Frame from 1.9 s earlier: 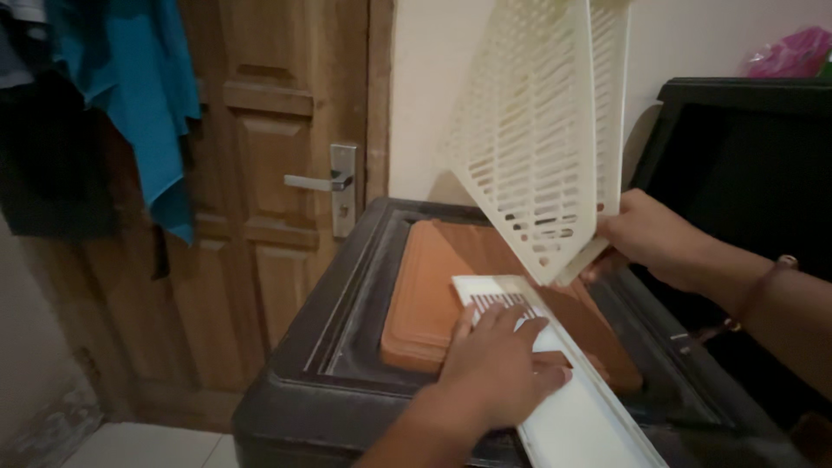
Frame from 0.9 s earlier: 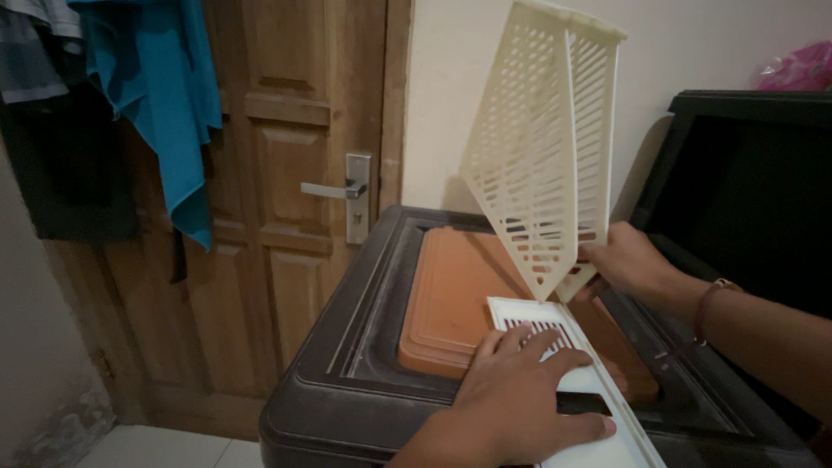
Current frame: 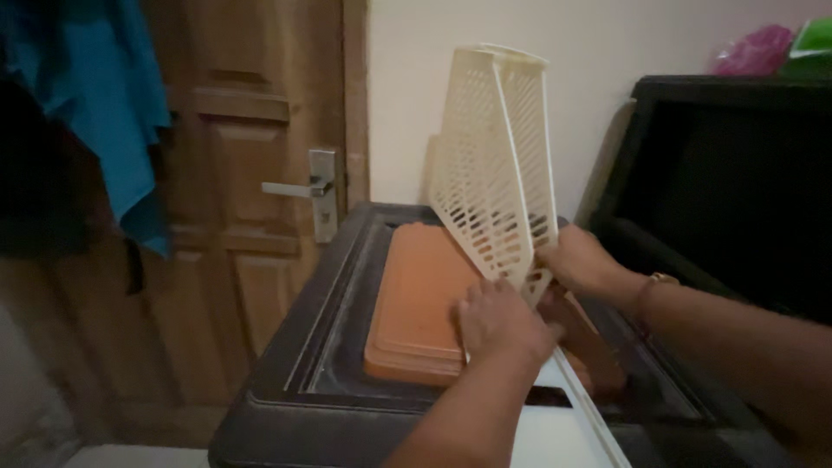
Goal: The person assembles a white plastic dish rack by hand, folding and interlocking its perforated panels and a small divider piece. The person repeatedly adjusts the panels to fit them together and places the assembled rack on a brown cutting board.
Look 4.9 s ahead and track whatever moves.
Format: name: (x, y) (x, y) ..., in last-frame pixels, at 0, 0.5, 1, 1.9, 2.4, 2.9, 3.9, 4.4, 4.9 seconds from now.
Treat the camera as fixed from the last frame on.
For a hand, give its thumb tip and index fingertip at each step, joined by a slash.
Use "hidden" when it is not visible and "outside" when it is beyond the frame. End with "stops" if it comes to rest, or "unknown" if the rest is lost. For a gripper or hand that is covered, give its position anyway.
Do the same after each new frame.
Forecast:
cream perforated folding rack panels: (497, 169) (499, 181) (519, 175) (514, 190) (513, 188) (517, 185) (515, 184) (509, 176) (509, 186)
white flat slotted plastic panel: (549, 406) (554, 408) (555, 409) (554, 407) (553, 409) (555, 408) (593, 414) (577, 419) (580, 417)
left hand: (562, 328)/(502, 289) (578, 359)/(521, 316) (576, 356)/(518, 317) (582, 370)/(529, 323) (575, 362)/(531, 321) (578, 353)/(533, 316) (615, 385)/(504, 326) (536, 297)/(508, 311) (628, 392)/(549, 349)
right hand: (539, 254)/(532, 261) (543, 261)/(541, 276) (547, 268)/(546, 279) (544, 270)/(549, 291) (542, 274)/(544, 289) (549, 276)/(546, 285) (552, 274)/(549, 292) (553, 269)/(549, 273) (550, 274)/(545, 287)

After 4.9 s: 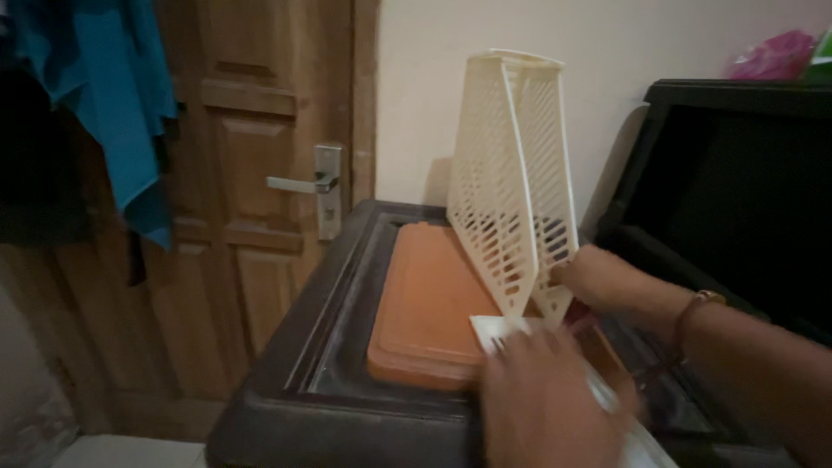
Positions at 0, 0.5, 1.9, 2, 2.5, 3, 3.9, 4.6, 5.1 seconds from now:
cream perforated folding rack panels: (515, 182) (520, 182) (504, 182) (497, 182) (503, 178) (494, 177) (497, 182) (537, 184) (538, 181)
white flat slotted plastic panel: (582, 416) (577, 408) (566, 398) (562, 397) (568, 395) (570, 393) (573, 402) (550, 387) (547, 388)
left hand: (633, 392)/(553, 347) (649, 446)/(562, 348) (640, 440)/(549, 338) (636, 439)/(551, 343) (634, 439)/(554, 342) (635, 430)/(553, 343) (642, 424)/(553, 334) (597, 371)/(541, 314) (523, 278)/(470, 244)
right hand: (555, 271)/(549, 284) (566, 273)/(563, 289) (518, 275)/(524, 289) (498, 276)/(502, 292) (478, 252)/(480, 270) (481, 267)/(480, 286) (584, 204)/(590, 236) (565, 258)/(581, 289) (554, 289)/(565, 313)

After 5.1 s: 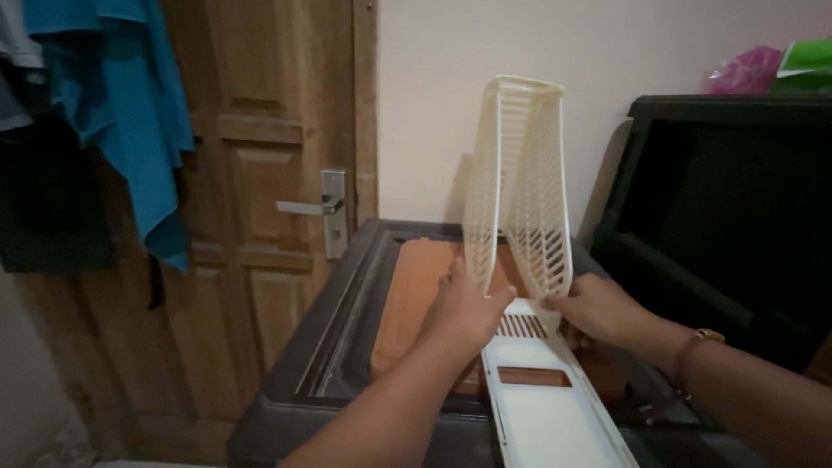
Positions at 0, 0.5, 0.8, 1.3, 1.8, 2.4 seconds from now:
cream perforated folding rack panels: (520, 198) (507, 197) (511, 200) (509, 196) (499, 190) (481, 187)
white flat slotted plastic panel: (541, 396) (532, 401) (539, 404) (532, 390) (526, 378) (507, 373)
left hand: (509, 291)/(459, 260) (477, 303)/(472, 304) (477, 305)/(472, 306) (474, 300)/(467, 303) (474, 295)/(467, 301) (448, 285)/(444, 282)
right hand: (542, 300)/(554, 322) (585, 467)/(565, 383) outside/(562, 416) outside/(558, 397) outside/(547, 391) outside/(538, 351)

